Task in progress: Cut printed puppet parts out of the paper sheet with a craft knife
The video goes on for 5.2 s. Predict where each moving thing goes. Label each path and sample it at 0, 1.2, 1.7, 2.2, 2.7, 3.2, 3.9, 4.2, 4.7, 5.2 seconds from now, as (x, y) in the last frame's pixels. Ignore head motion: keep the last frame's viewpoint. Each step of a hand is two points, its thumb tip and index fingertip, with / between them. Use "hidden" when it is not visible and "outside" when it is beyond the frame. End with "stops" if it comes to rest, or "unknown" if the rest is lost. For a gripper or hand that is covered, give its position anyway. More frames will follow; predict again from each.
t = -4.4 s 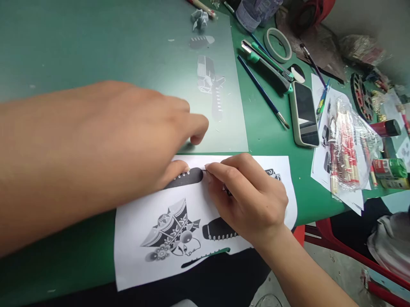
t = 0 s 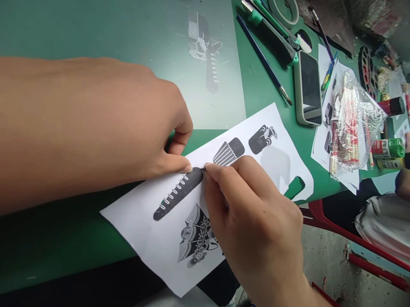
white paper sheet printed with puppet parts: hidden (218, 195) (233, 160) (232, 159) (231, 160) (233, 160) stops
slim pen-style craft knife: (204, 170) (229, 169) (213, 163) (211, 169) (210, 169) (213, 168) (215, 169) (216, 171) stops
black notched paper puppet piece: hidden (182, 200) (206, 195) (205, 199) stops
right hand: (221, 178)/(208, 179) (234, 165)/(227, 167) (225, 158)/(218, 170) (223, 164)/(220, 180) (224, 165)/(220, 180) (227, 170)/(222, 178) (231, 175)/(218, 175) (231, 176)/(218, 174) (233, 180)/(220, 179) (231, 181)/(219, 174)

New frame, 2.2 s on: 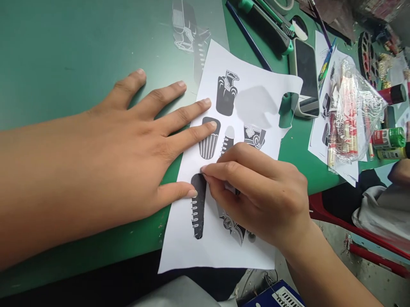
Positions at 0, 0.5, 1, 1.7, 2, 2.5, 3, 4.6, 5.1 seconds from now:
white paper sheet printed with puppet parts: (224, 164) (224, 165) (226, 165) (227, 164) (227, 164) (227, 164) (228, 165) hidden (206, 127)
slim pen-style craft knife: (204, 174) (204, 174) (206, 173) (209, 174) (210, 175) (210, 177) (211, 178) hidden hidden
black notched paper puppet piece: (199, 206) (199, 207) (200, 206) (202, 206) (201, 206) (201, 205) (201, 205) hidden (209, 192)
left hand: (194, 189)/(214, 126) (196, 188)/(214, 127) (197, 181)/(214, 124) (196, 181)/(214, 122) (199, 184)/(214, 123) stops
right hand: (216, 169)/(214, 185) (217, 171)/(214, 185) (220, 175)/(216, 182) (225, 180)/(213, 179) (225, 180)/(212, 179) (227, 184)/(214, 183) (225, 186)/(214, 178) (229, 184)/(218, 182) (232, 191)/(215, 179)

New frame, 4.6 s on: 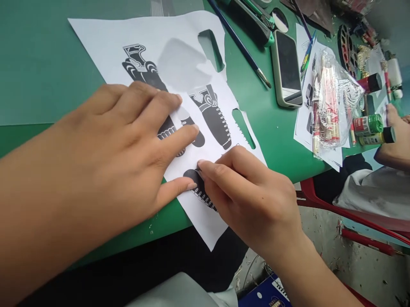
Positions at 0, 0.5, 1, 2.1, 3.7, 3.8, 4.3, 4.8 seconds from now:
white paper sheet printed with puppet parts: hidden (187, 117) (189, 118) (192, 144) (191, 152) (192, 152) (191, 152) (197, 168)
black notched paper puppet piece: hidden (194, 182) (195, 182) (171, 185) (158, 194) (158, 194) (160, 193) (159, 190)
right hand: (213, 174)/(203, 173) (216, 180)/(201, 170) (215, 180)/(203, 168) (229, 137)/(221, 136) (192, 160)/(202, 147) (192, 160)/(202, 147) (191, 162)/(202, 149) (229, 122)/(240, 98)

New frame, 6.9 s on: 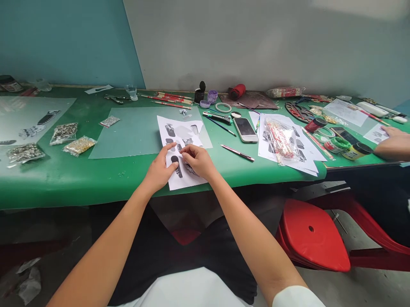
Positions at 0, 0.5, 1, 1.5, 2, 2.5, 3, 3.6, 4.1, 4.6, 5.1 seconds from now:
white paper sheet printed with puppet parts: (184, 151) (184, 151) (184, 151) (182, 150) (184, 151) (183, 151) (194, 156) stops
black notched paper puppet piece: (177, 166) (177, 167) (177, 166) (179, 166) (179, 164) (178, 163) (187, 158) (182, 183) (182, 184) (182, 187) (190, 194)
left hand: (179, 158)/(175, 153) (181, 157)/(176, 150) (178, 157)/(174, 152) (177, 159)/(174, 154) (178, 161)/(175, 155) (178, 161)/(174, 155) (175, 151)/(173, 152) (188, 171)/(179, 182) (189, 187)/(178, 197) (188, 188)/(182, 196) (191, 195)/(186, 203)
right hand: (177, 153)/(179, 152) (177, 154)/(179, 153) (176, 155)/(178, 155) (174, 160)/(179, 163) (175, 159)/(178, 161) (174, 162)/(177, 163) (181, 157)/(191, 167) (186, 184)/(188, 190) (186, 188)/(188, 195) (190, 191)/(193, 196) (187, 187)/(187, 185)

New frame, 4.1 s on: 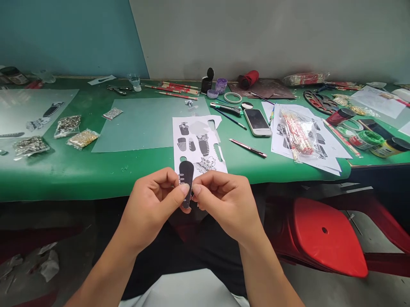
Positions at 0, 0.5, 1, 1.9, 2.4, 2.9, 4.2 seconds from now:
black notched paper puppet piece: (186, 183) (185, 186) (194, 195) (191, 201) (189, 201) (188, 199) (187, 197)
left hand: (193, 188)/(181, 198) (193, 188)/(185, 197) (196, 196)/(189, 204) (189, 204)/(183, 219) (191, 203)/(187, 220) (191, 199)/(185, 215) (191, 198)/(185, 212)
right hand: (190, 188)/(192, 197) (194, 192)/(197, 198) (191, 187)/(191, 185) (193, 199)/(196, 209) (190, 201)/(192, 208) (189, 200)/(193, 206) (188, 200)/(195, 205)

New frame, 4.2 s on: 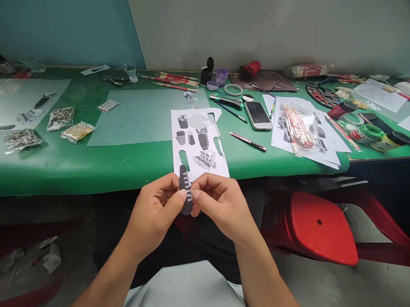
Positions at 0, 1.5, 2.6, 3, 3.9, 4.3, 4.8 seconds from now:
black notched paper puppet piece: (186, 190) (183, 189) (186, 200) (188, 202) (186, 199) (188, 193) (182, 177)
left hand: (190, 191)/(184, 205) (187, 186)/(180, 201) (190, 190)/(181, 208) (193, 193)/(187, 210) (190, 189)/(184, 208) (188, 184)/(181, 201) (190, 175)/(185, 185)
right hand: (188, 193)/(194, 198) (194, 189)/(200, 198) (193, 187)/(195, 195) (190, 193)/(193, 199) (188, 192)/(194, 201) (197, 186)/(200, 198) (177, 190)/(185, 201)

